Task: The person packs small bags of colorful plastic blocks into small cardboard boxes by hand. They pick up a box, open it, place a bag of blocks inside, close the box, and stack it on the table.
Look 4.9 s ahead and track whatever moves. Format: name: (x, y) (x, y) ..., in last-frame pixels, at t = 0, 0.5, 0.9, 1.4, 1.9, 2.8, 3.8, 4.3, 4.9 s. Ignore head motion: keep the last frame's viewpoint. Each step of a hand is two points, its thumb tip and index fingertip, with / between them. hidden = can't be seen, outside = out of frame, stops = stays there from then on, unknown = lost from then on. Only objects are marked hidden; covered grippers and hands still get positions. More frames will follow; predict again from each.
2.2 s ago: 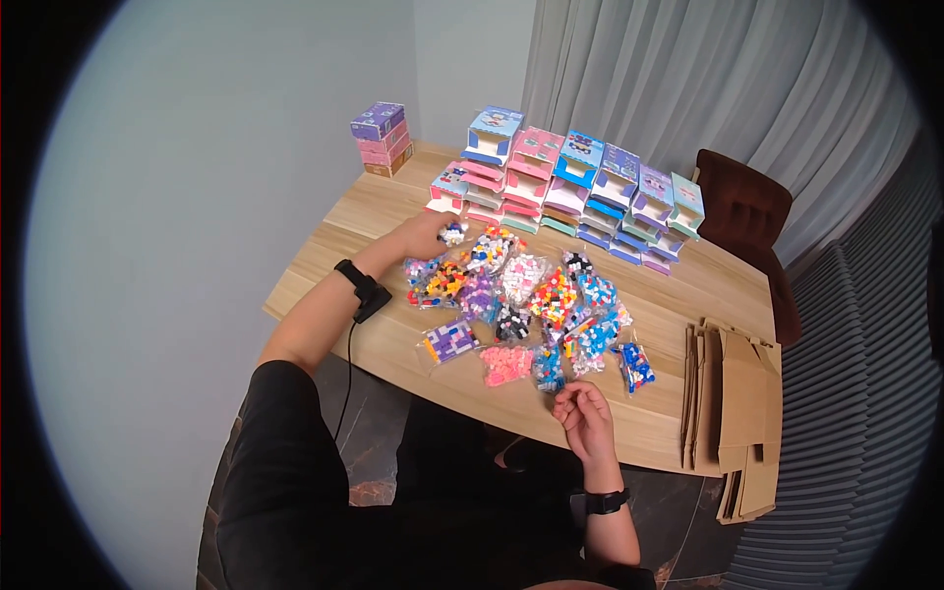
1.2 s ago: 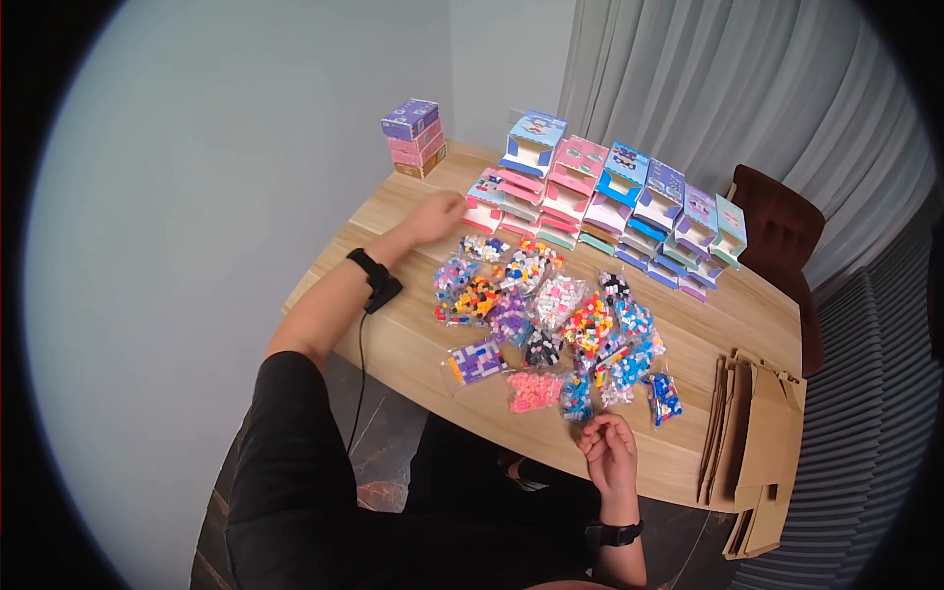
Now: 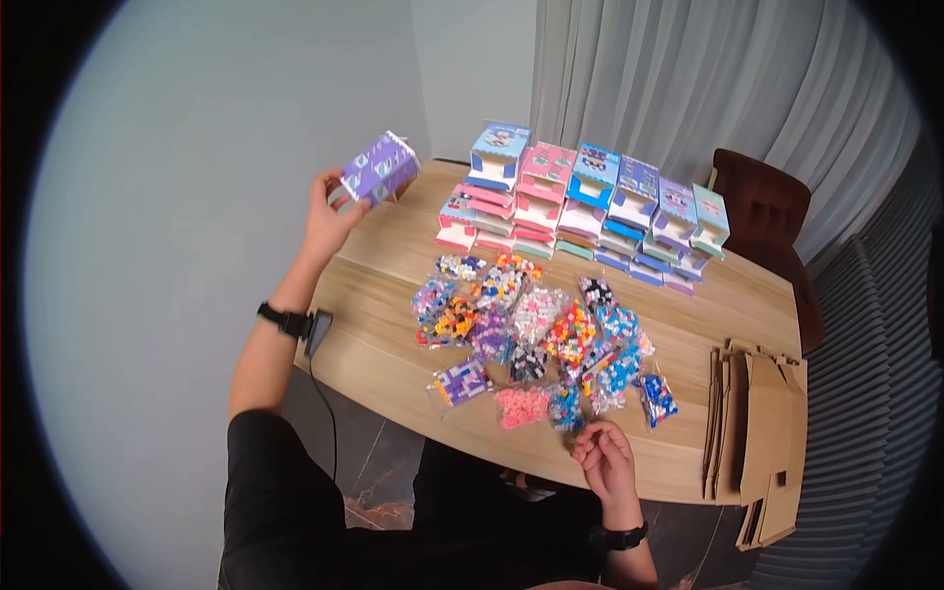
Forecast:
purple cardboard box: (379, 168) (567, 432) (576, 438) (578, 438) (571, 436) (576, 435) (408, 263) (443, 194) (454, 196)
bag of pink blocks: hidden hidden hidden hidden (516, 433) (411, 368) stops
left hand: (366, 202)/(341, 172) (524, 462)/(530, 412) (533, 468)/(547, 420) (530, 448)/(539, 433) (493, 434)/(497, 434) (402, 394)/(396, 378) (373, 256)/(382, 263) (432, 186)/(429, 198) (432, 186)/(428, 195)
right hand: (606, 435)/(593, 429) (622, 451)/(594, 417) (608, 438)/(597, 411) (612, 439)/(600, 411) (601, 448)/(599, 412) (614, 440)/(602, 411) (606, 449)/(594, 421) (604, 448)/(591, 431) (595, 445)/(583, 430)

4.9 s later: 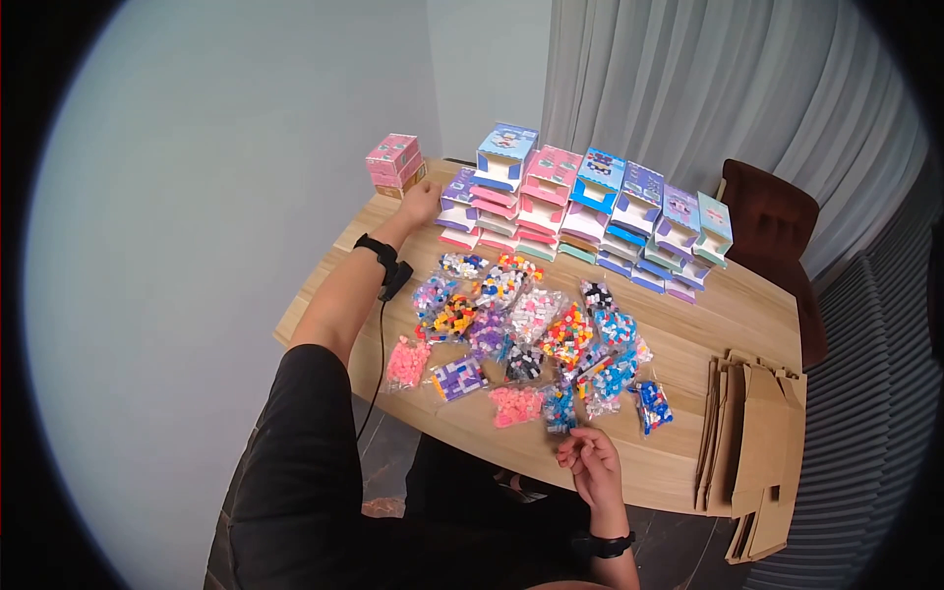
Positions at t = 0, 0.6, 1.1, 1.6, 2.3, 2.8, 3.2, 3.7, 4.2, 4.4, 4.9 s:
pink cardboard box: (392, 152) (395, 150) (397, 152) (446, 352) (554, 438) (567, 423) (568, 425) (585, 433) (555, 452) (582, 441) (609, 425)
bag of blue, red and yellow blocks: hidden hidden hidden hidden hidden hidden hidden hidden hidden (520, 442) (447, 370)
left hand: (438, 185)/(435, 194) (395, 166)/(369, 147) (395, 169)/(375, 153) (415, 401)/(399, 342) (507, 442)/(535, 434) (530, 453)/(542, 408) (531, 457)/(543, 411) (529, 460)/(540, 429) (513, 457)/(514, 450) (503, 441)/(503, 441) (415, 372)/(421, 373)
right hand: (586, 447)/(575, 432) (588, 445)/(577, 430) (591, 444)/(579, 430) (584, 448)/(573, 429) (547, 462)/(556, 430) (609, 443)/(603, 409) (595, 441)/(597, 411) (618, 446)/(600, 424) (581, 472)/(593, 433) (609, 458)/(606, 430) (640, 435)/(627, 415)

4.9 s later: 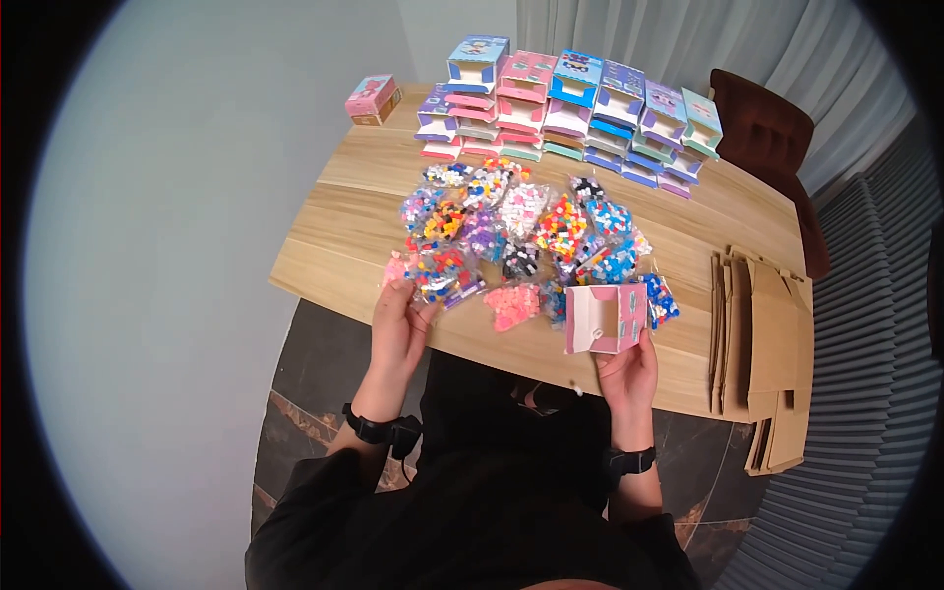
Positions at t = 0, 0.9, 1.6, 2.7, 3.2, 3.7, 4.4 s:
pink cardboard box: (614, 317) (629, 324) (609, 331) (523, 344) (432, 261) (407, 101) (431, 94)
bag of blue, red and yellow blocks: (440, 271) (391, 239) stops
left hand: (407, 280)/(414, 279) (369, 251)/(360, 246) (374, 269)/(367, 247) (472, 340)/(469, 333) (398, 273)/(397, 278) (393, 101)/(393, 109) (416, 90)/(423, 102)
right hand: (647, 326)/(631, 306) (653, 327)/(631, 305) (642, 329)/(617, 309) (567, 343)/(562, 320) (579, 340)/(563, 326) (569, 354)/(556, 334) (572, 352)/(557, 335)

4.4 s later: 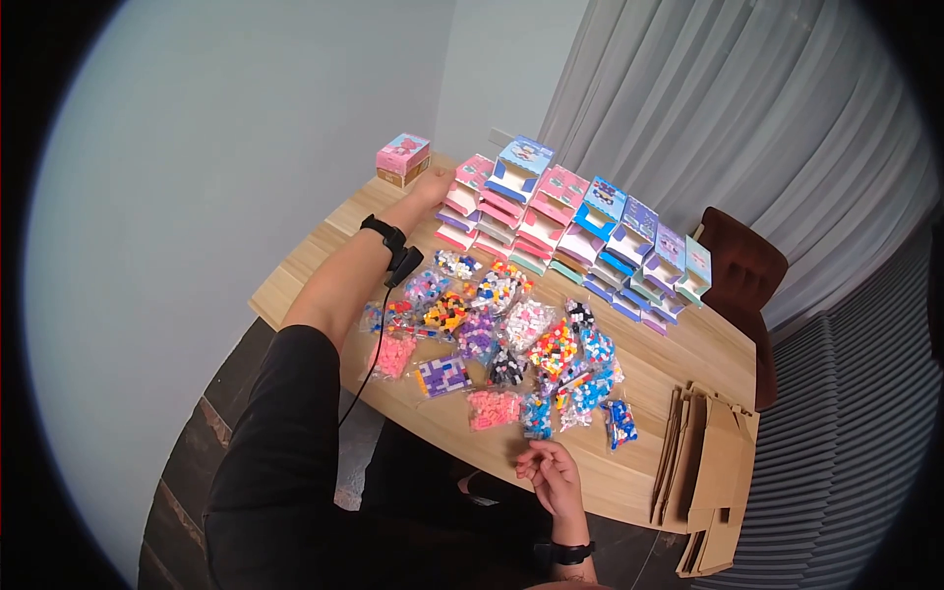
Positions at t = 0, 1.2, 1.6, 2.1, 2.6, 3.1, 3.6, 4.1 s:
pink box with blue picture panel: (403, 152) (404, 152) (399, 242) (501, 443) (504, 452) (507, 462) (520, 460) (524, 458)
left hand: (454, 170)/(456, 185) (403, 164)/(382, 148) (375, 280)/(359, 243) (447, 440)/(495, 442) (457, 440)/(479, 424) (470, 470)/(483, 434) (462, 460)/(480, 424) (471, 460)/(476, 446)
right hand: (545, 461)/(534, 444) (546, 459)/(534, 441) (543, 460)/(533, 443) (498, 486)/(508, 444) (520, 478)/(544, 451) (522, 498)/(529, 473) (558, 465)/(541, 441) (548, 481)/(561, 445)

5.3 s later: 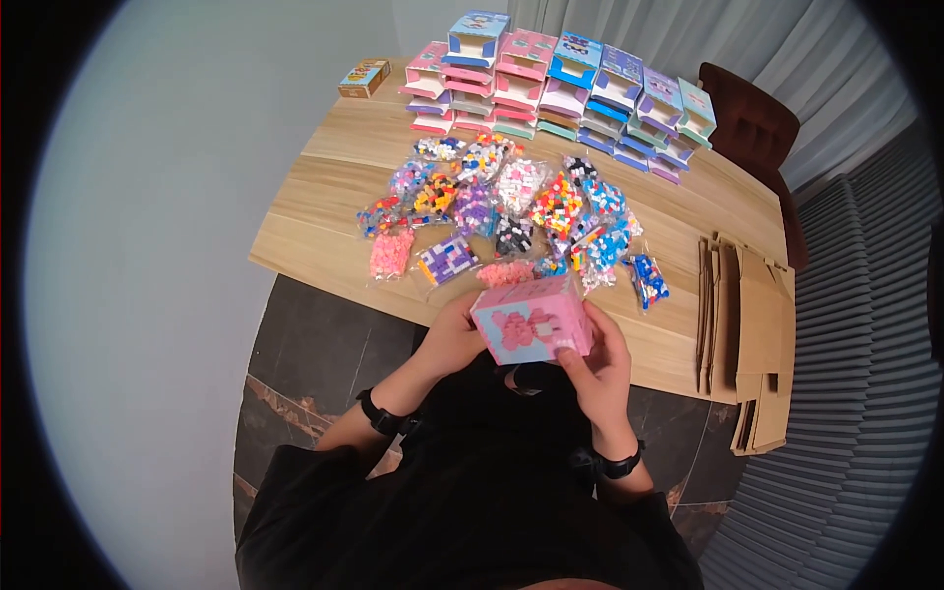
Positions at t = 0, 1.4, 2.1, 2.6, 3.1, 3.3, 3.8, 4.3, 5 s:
pink box with blue picture panel: (531, 320) (581, 282) (579, 284) (586, 294) (584, 296) (590, 301) (513, 329) (368, 82) (427, 51)
bag of white and multicolored blocks: hidden (514, 275) (396, 232) (349, 191) (357, 189) stops
left hand: (510, 330)/(514, 298) (505, 264)/(501, 253) (363, 234)/(359, 216) (325, 198)/(325, 191) (331, 212)/(332, 199) (323, 221)/(323, 212) (471, 346)/(468, 313) (345, 106)/(346, 107) (411, 48)/(408, 59)
right hand: (561, 352)/(585, 302) (606, 305)/(607, 282) (611, 303)/(605, 283) (621, 305)/(606, 278) (620, 307)/(607, 279) (625, 312)/(612, 281) (560, 340)/(564, 299) (561, 335)/(553, 316) (557, 339)/(548, 320)

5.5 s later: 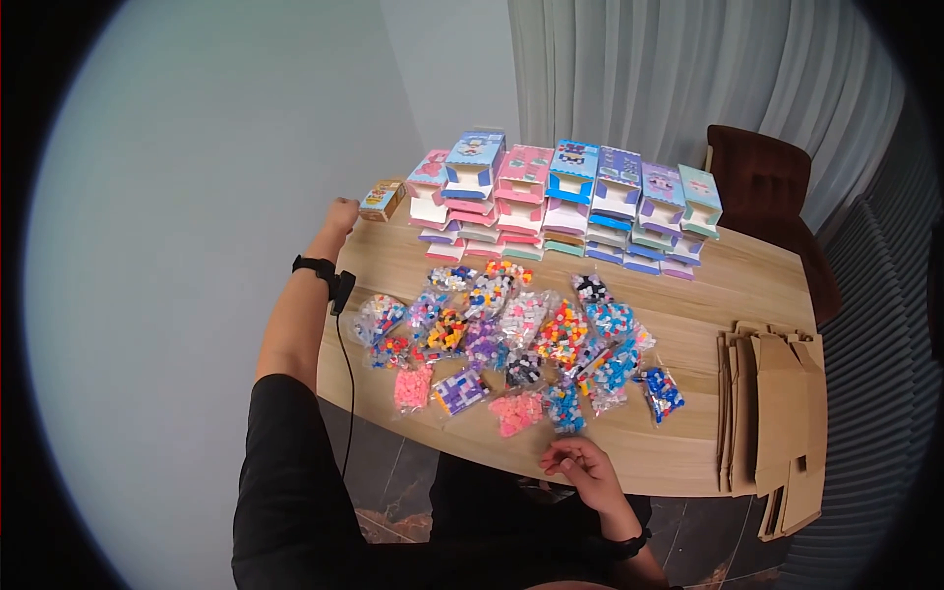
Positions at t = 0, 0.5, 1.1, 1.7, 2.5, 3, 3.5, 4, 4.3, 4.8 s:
brown box with blue picture panel: (382, 199) (384, 194) (375, 207) (345, 264) (564, 455) (556, 453) (565, 446) (562, 458) (558, 457) (592, 430)
bag of pink blocks: hidden hidden hidden hidden hidden hidden (539, 449) (548, 455) (536, 441) (516, 416)
left hand: (357, 200)/(354, 204) (393, 210)/(367, 194) (371, 219)/(347, 207) (332, 298)/(313, 275) (521, 497)/(536, 451) (506, 494)/(517, 442) (490, 464)/(507, 446) (505, 464)/(514, 456) (516, 466)/(515, 457) (475, 409)/(476, 412)
right hand: (562, 462)/(554, 444) (564, 460)/(556, 441) (564, 456)/(555, 441) (565, 455)/(556, 443) (599, 456)/(592, 425) (597, 458)/(585, 428) (602, 455)/(593, 420) (599, 460)/(579, 423) (587, 468)/(586, 427) (620, 451)/(617, 423)

